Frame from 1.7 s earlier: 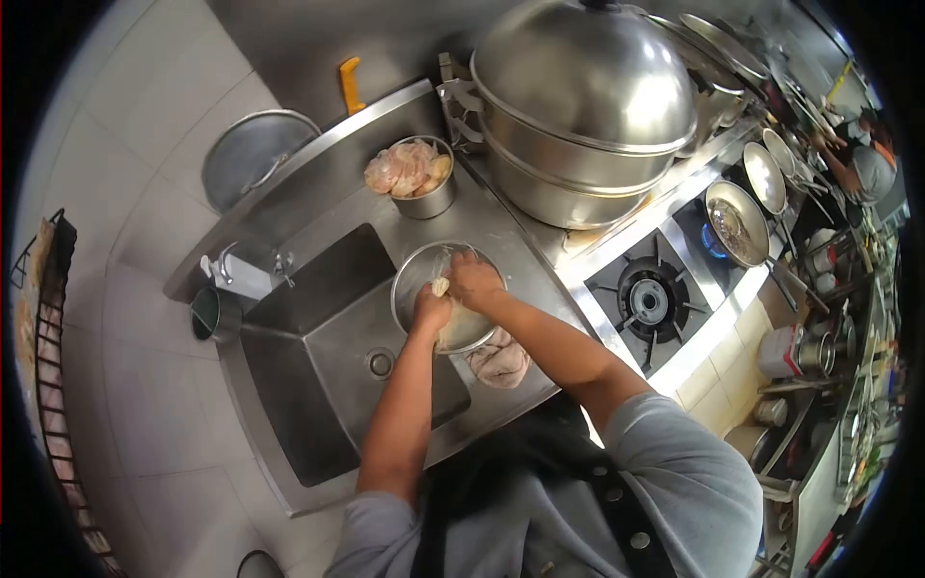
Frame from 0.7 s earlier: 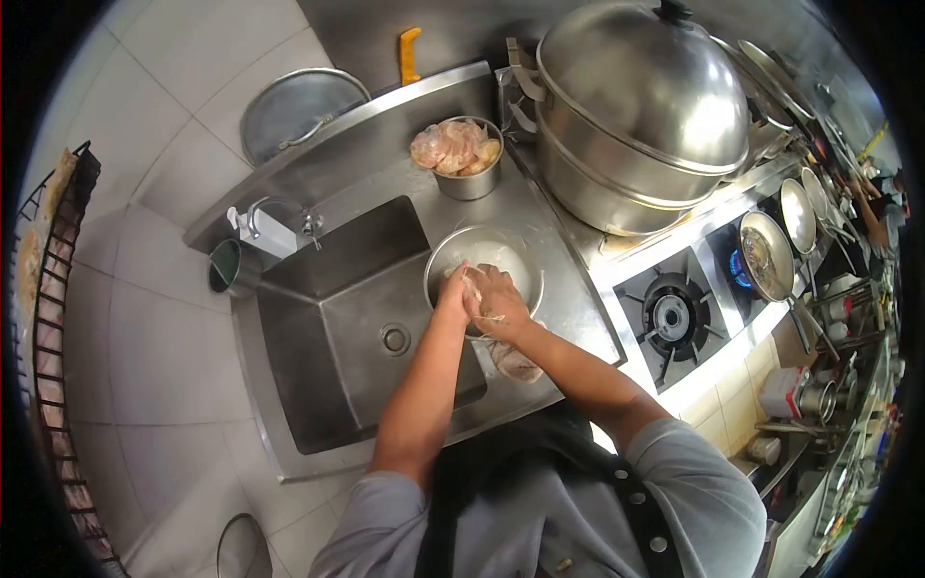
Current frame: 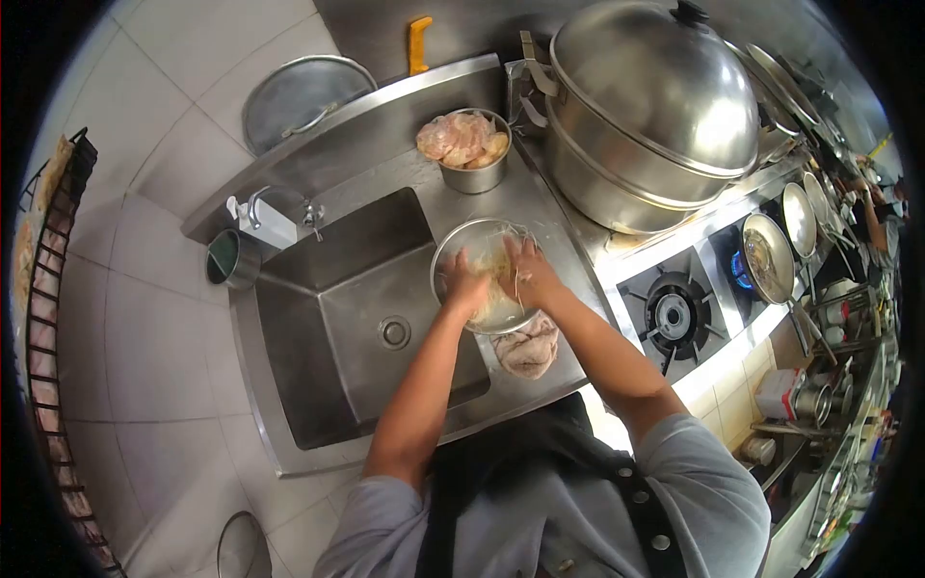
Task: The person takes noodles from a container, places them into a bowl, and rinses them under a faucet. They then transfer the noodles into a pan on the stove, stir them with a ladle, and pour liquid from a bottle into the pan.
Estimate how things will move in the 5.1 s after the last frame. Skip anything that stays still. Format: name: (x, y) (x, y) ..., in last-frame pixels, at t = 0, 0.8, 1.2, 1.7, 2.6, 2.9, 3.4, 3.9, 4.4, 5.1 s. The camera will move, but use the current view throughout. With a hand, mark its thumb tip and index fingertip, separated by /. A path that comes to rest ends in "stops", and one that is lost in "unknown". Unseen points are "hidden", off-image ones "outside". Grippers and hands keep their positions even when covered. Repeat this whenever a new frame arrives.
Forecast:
pale noodles: (497, 272) (475, 273) (499, 284) (489, 280) (486, 272) (489, 278) (481, 273) (495, 266) (496, 268) (503, 264)
left hand: (486, 267)/(464, 244) (460, 249)/(467, 255) (487, 252)/(478, 248) (489, 247)/(481, 252) (465, 239)/(475, 242) (485, 252)/(475, 246) (470, 244)/(486, 246) (492, 275)/(487, 247) (492, 284)/(489, 246) (492, 267)/(486, 252)
right hand: (497, 272)/(510, 241) (467, 267)/(478, 258) (487, 251)/(487, 262) (482, 282)/(489, 253) (488, 246)/(495, 248) (490, 300)/(492, 255) (478, 273)/(486, 253) (499, 261)/(497, 248) (497, 287)/(486, 256) (507, 250)/(506, 240)

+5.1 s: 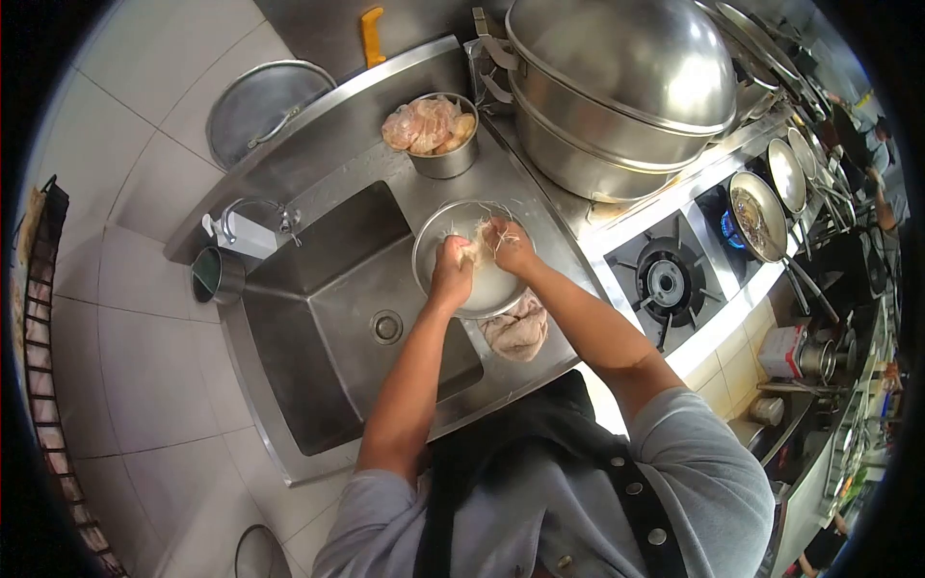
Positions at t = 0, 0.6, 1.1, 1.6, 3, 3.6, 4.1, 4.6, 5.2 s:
pale noodles: (480, 247) (476, 268) (476, 252) hidden (482, 260) stops
left hand: (469, 251)/(462, 237) (470, 288)/(467, 265) (475, 251)/(474, 242) (475, 278)/(474, 236) (483, 292)/(474, 260) (307, 251)/(302, 247) (269, 249)/(282, 243) (265, 262)/(266, 253) (270, 277)/(277, 272)
right hand: (484, 233)/(482, 222) (488, 278)/(472, 243) (483, 255)/(485, 234) (479, 248)/(485, 233) (493, 277)/(479, 247) (465, 248)/(466, 230) (275, 258)/(277, 254) (263, 257)/(264, 263) (261, 257)/(259, 262)

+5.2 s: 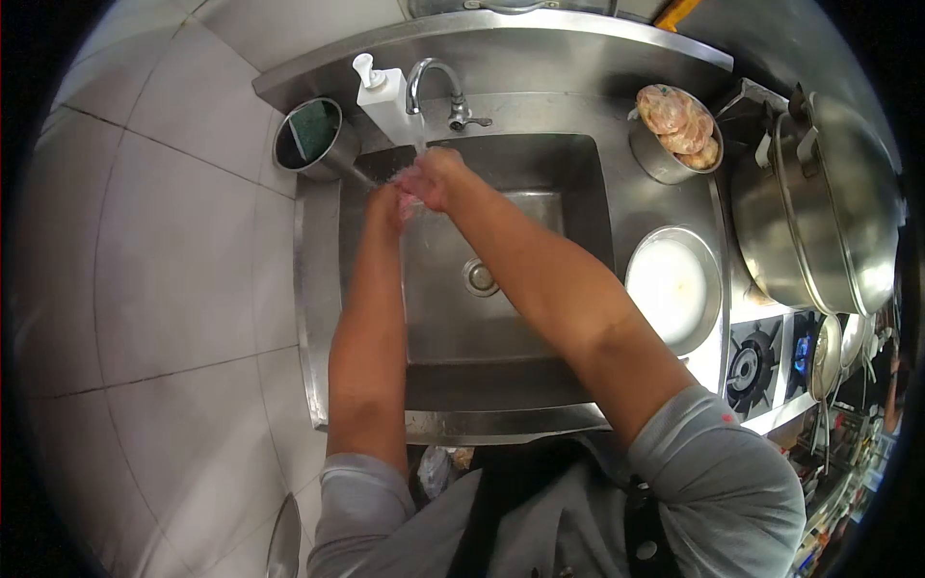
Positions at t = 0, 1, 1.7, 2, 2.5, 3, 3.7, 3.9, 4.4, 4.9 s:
steel mixing bowl: (673, 290) (673, 290) (673, 290) (673, 290) (677, 294) (674, 292) (656, 292) (659, 297) (673, 311) (667, 310)
curved chrome faucet spout: (429, 62) (429, 62) (452, 66) stops
left hand: (401, 173)/(411, 171) (416, 137)/(430, 137) (447, 105)/(452, 107) (534, 195)/(528, 204) (646, 250)/(638, 235) (669, 289)/(643, 251) (669, 288)/(623, 260) (672, 291)/(626, 264) (687, 304)/(642, 270) (694, 309)/(645, 270)
right hand: (419, 147)/(408, 151) (415, 171)/(417, 165) (488, 267)/(490, 261) (561, 353)/(561, 345) (718, 338)/(701, 355) (694, 332)/(679, 333) (683, 336)/(668, 335) (686, 340)/(672, 338) (698, 352)/(692, 341) (699, 361)/(704, 334)

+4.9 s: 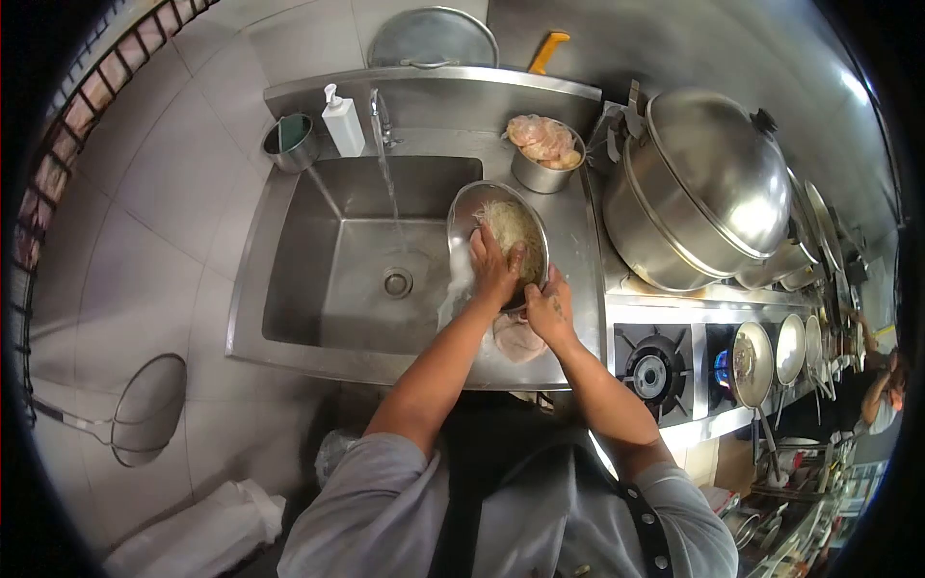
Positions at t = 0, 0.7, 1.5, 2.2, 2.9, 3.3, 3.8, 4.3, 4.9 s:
steel mixing bowl: (499, 244) (465, 234) (523, 307) (757, 366) (785, 350) (792, 352) (792, 350) (788, 334) (593, 266)
pale noodles: (510, 237) (513, 269) (516, 313) (742, 363) (753, 354) (749, 361) stops
left hand: (523, 242)/(482, 218) (482, 228)/(464, 215) (489, 243)/(477, 243) (755, 344)/(759, 343) (790, 338)/(789, 336) (794, 348)/(793, 345) (794, 343)/(792, 341) (789, 326)/(786, 326) (521, 261)/(520, 269)
right hand: (533, 284)/(541, 269) (491, 285)/(515, 248) (582, 338)/(571, 354) (775, 345)/(775, 343) (758, 350)/(763, 339) (770, 350)/(768, 346) (779, 353)/(786, 342) (762, 374)/(759, 377) (702, 344)/(693, 345)

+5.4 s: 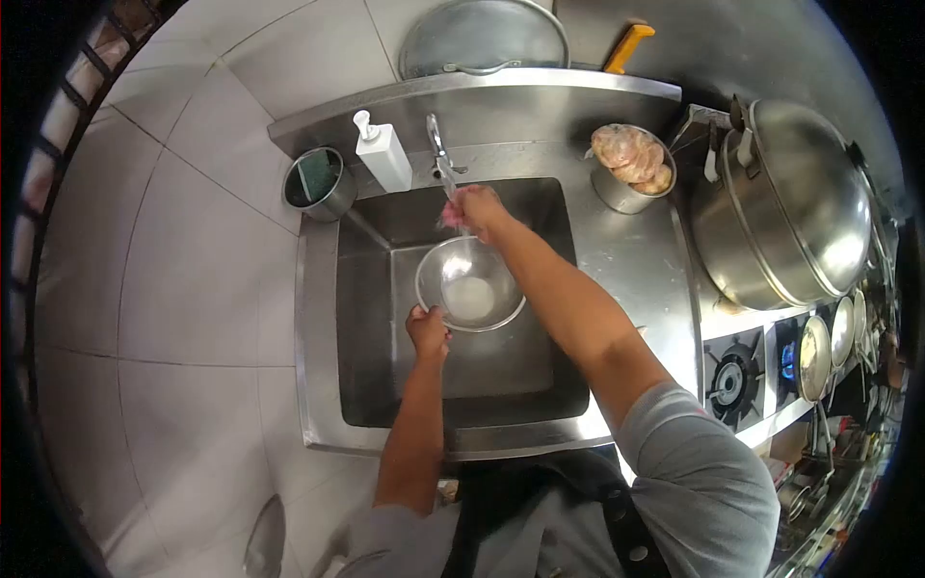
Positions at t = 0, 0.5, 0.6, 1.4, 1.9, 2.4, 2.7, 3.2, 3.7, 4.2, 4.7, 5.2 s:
steel mixing bowl: (471, 283) (481, 266) (487, 261) (495, 239) (455, 287) (466, 290) (465, 280) (418, 247) (473, 245) (522, 248) (703, 349) (710, 370)
left hand: (439, 305)/(436, 306) (446, 287)/(443, 284) (451, 284)/(449, 275) (471, 204)/(474, 207) (421, 284)/(418, 266) (428, 288)/(421, 295) (426, 288)/(425, 275) (404, 290)/(394, 281) (429, 211)/(424, 198) (420, 190)/(424, 192) (669, 285)/(677, 260) (544, 251)/(523, 249)
right hand: (452, 195)/(443, 201) (452, 214)/(457, 215) (459, 218)/(462, 215) (508, 204)/(496, 190) (452, 211)/(450, 209) (466, 230)/(472, 232) (460, 207)/(454, 210) (462, 200)/(466, 199) (513, 260)/(511, 271) (551, 280)/(542, 287) (720, 400)/(708, 395) (721, 418)/(709, 410)

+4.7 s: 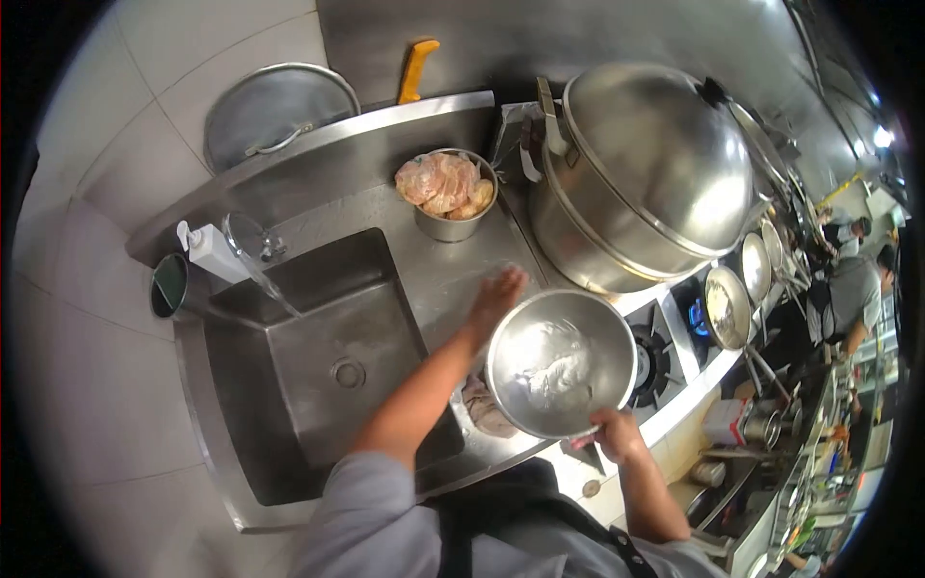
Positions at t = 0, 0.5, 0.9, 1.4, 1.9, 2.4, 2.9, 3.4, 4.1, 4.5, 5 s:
steel mixing bowl: (561, 364) (578, 380) (368, 322) (409, 318) (457, 329) (473, 332) (493, 345) (488, 343) (478, 332) (430, 339) (426, 339)
curved chrome faucet spout: (231, 220) (231, 220) (231, 220) (233, 220) (207, 216) (214, 223) stops
round sink drain strainer: (348, 373) (348, 373) (348, 373) (348, 373) (348, 373) (348, 373) (348, 373) (348, 373) (330, 371) (239, 466) (400, 546)
left hand: (518, 301)/(521, 273) (379, 304)/(363, 306) (300, 300)/(306, 298) (230, 228)/(219, 223) (188, 261)/(187, 267) (240, 306)/(246, 309) (348, 400)/(332, 414) (398, 396)/(390, 374) (334, 377)/(332, 367) (262, 481)/(255, 480) (403, 558)/(404, 551)
right hand: (595, 411)/(582, 407) (605, 427)/(591, 419) (413, 355)/(417, 321) (449, 346)/(451, 338) (486, 364)/(486, 361) (495, 373)/(491, 366) (502, 377)/(498, 370) (497, 373)/(490, 364) (492, 363)/(493, 361) (465, 364)/(465, 364) (466, 362)/(466, 361)

